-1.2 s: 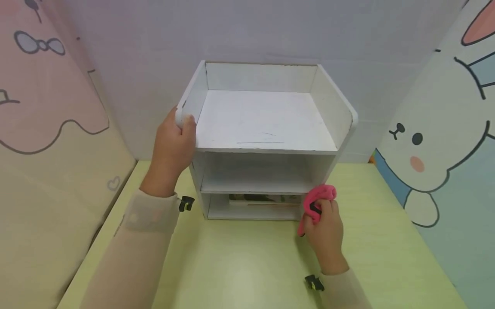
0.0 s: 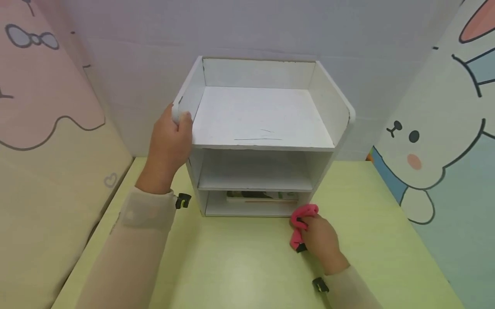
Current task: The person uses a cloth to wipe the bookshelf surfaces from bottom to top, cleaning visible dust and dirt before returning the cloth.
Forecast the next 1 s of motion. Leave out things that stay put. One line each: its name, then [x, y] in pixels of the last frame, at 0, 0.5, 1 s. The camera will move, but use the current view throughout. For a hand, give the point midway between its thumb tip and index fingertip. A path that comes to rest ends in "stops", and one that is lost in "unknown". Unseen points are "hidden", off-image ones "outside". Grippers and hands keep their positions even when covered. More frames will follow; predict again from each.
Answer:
pink cloth with black trim: [301, 224] [304, 226] [363, 175]
right hand: [302, 227] [307, 227] [356, 174]

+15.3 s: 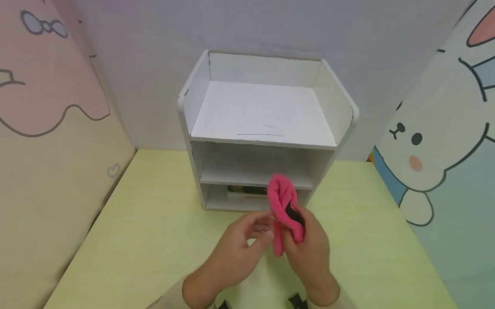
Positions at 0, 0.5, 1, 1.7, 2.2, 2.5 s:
pink cloth with black trim: [285, 210] [261, 204] [249, 214] [232, 209] [245, 176] [309, 74]
left hand: [273, 224] [261, 214] [245, 204] [225, 195] [237, 170] [275, 95]
right hand: [290, 213] [263, 217] [251, 233] [362, 96] [342, 106] [341, 108]

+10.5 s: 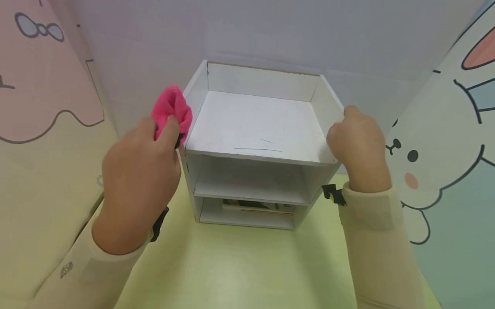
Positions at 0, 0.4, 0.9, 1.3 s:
pink cloth with black trim: [172, 113] [180, 144] [186, 169] [191, 188]
left hand: [167, 132] [179, 166] [184, 188] [189, 203]

